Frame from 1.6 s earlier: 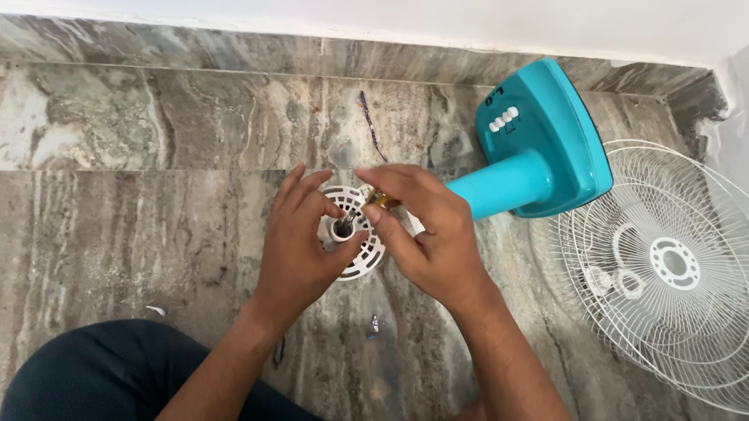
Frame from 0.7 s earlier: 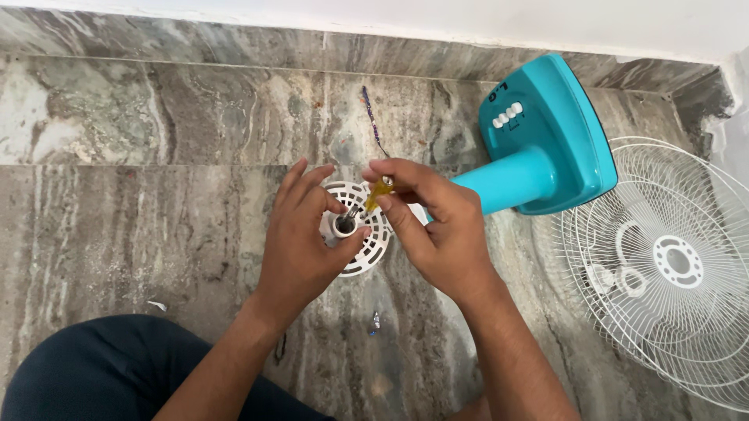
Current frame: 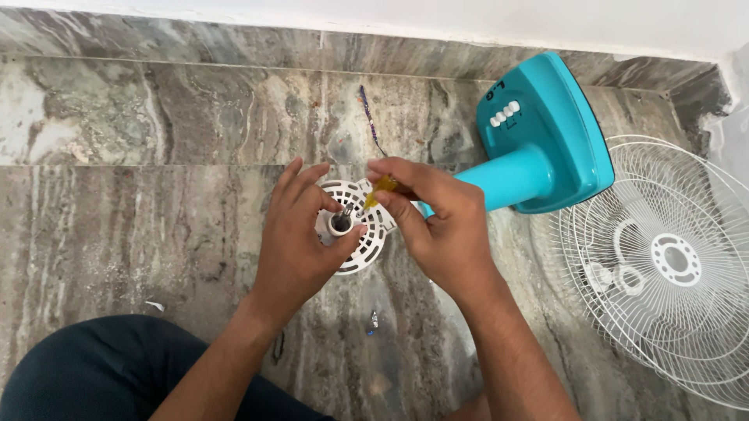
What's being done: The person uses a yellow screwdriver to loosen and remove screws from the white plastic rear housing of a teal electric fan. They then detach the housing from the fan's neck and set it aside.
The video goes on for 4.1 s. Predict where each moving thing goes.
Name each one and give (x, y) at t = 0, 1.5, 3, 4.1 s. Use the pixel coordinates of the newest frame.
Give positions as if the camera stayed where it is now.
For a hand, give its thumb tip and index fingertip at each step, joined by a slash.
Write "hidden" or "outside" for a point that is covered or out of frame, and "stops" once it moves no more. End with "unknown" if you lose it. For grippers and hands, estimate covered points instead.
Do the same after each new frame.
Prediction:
yellow screwdriver: (378, 193) (378, 194) (369, 194) (314, 153)
teal fan with white motor housing: (495, 184) (495, 184) (494, 185) (475, 195)
left hand: (360, 229)/(334, 212) (361, 229)/(333, 212) (359, 228)/(331, 211) (294, 182)/(314, 163)
right hand: (382, 196)/(376, 163) (375, 198)/(374, 157) (378, 197)/(370, 164) (346, 191)/(370, 196)

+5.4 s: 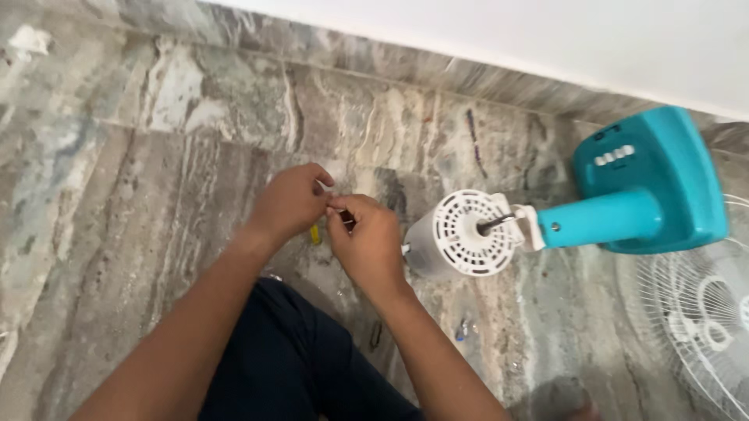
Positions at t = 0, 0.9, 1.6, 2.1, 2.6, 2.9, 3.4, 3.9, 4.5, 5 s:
teal fan with white motor housing: (591, 220) (591, 220) (574, 213) (575, 221) (575, 221) (587, 220) (577, 220) (575, 216) (579, 212) (556, 232)
white plastic wing knob: hidden hidden hidden hidden hidden hidden hidden hidden (517, 185) (499, 208)
left hand: (334, 200)/(326, 184) (572, 236)/(569, 213) (522, 224)/(506, 202) (515, 237)/(499, 217) (509, 232)/(493, 219) (535, 244)/(547, 217) (484, 243)/(466, 204) (496, 190)/(485, 197) (452, 202)/(448, 207) (439, 286)/(445, 277)
right hand: (329, 206)/(329, 196) (626, 221)/(619, 217) (557, 233)/(566, 219) (544, 252)/(574, 215) (543, 250)/(571, 215) (548, 245)/(573, 213) (600, 222)/(635, 187) (629, 183)/(677, 172) (617, 239)/(662, 240) (630, 268)/(662, 264)

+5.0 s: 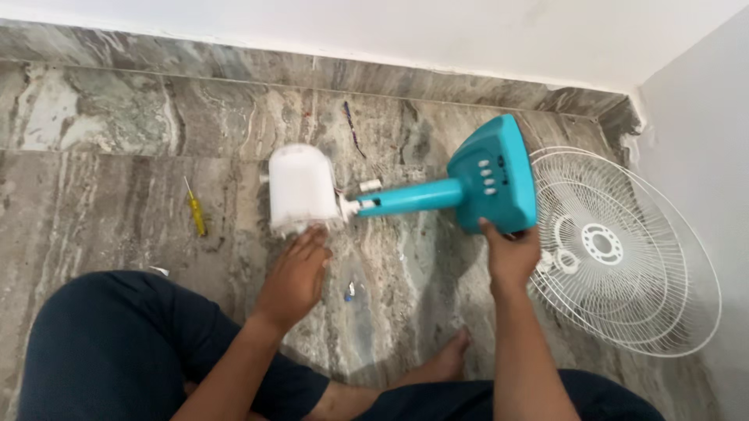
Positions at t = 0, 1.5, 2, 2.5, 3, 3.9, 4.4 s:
teal fan with white motor housing: (419, 198) (432, 203) (438, 215) (442, 228) (450, 227) (447, 234) (446, 234)
white plastic wing knob: (370, 185) (355, 193) (361, 201) (362, 213) (370, 211) stops
left hand: (323, 262)/(328, 254) (335, 220)/(338, 208) (339, 227)/(340, 217) (337, 242)/(339, 207) (352, 237)/(351, 210) (347, 235)/(361, 214) (346, 235)/(359, 202)
right hand: (484, 218)/(509, 211) (371, 230)/(360, 190) (372, 231)/(368, 195) (377, 248)/(377, 212) (376, 218)/(381, 204) (364, 227)/(383, 201) (380, 220)/(377, 210)

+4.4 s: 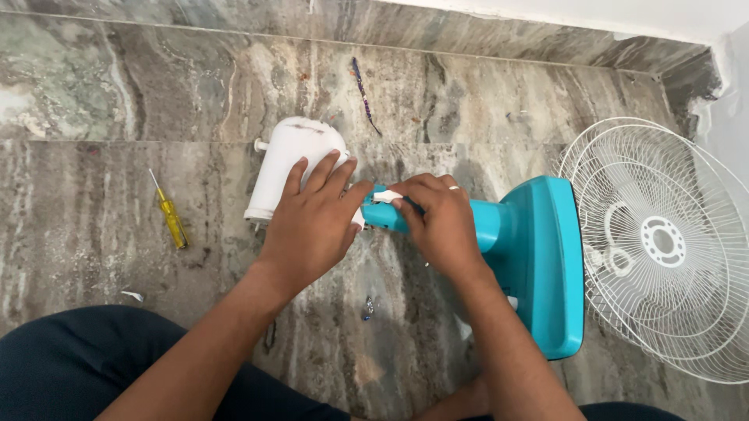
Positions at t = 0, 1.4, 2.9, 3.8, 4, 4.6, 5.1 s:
right hand: (396, 205)/(392, 192) (392, 205)/(396, 185) (405, 189)/(406, 184) (382, 214)/(401, 178) (391, 209)/(400, 180) (389, 204)/(399, 176) (386, 213)/(402, 180)

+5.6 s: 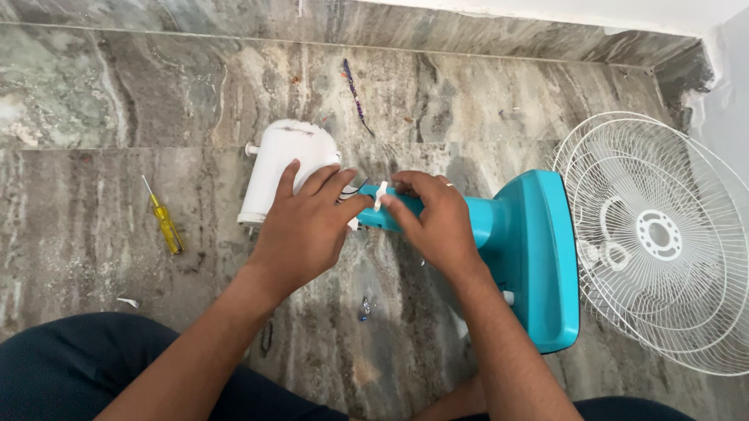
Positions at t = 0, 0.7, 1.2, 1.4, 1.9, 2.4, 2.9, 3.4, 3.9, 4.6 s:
left hand: (346, 227)/(365, 200) (348, 233)/(372, 191) (347, 231)/(373, 184) (347, 233)/(371, 187) (347, 235)/(370, 185) (349, 228)/(371, 186) (349, 227)/(370, 193) stops

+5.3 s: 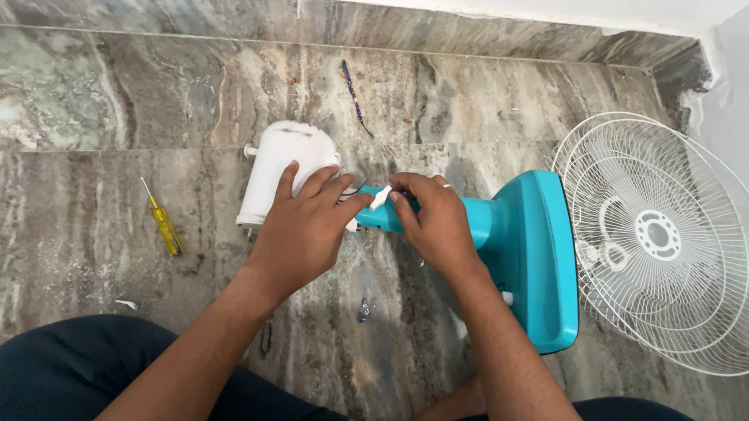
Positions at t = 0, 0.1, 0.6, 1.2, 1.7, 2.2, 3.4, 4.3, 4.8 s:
right hand: (391, 197)/(394, 178) (388, 202)/(392, 179) (390, 199)/(392, 178) (392, 201)/(392, 179) (389, 205)/(392, 180) (382, 213)/(392, 181) (387, 204)/(390, 181) (388, 202)/(390, 182) (381, 212)/(391, 185)

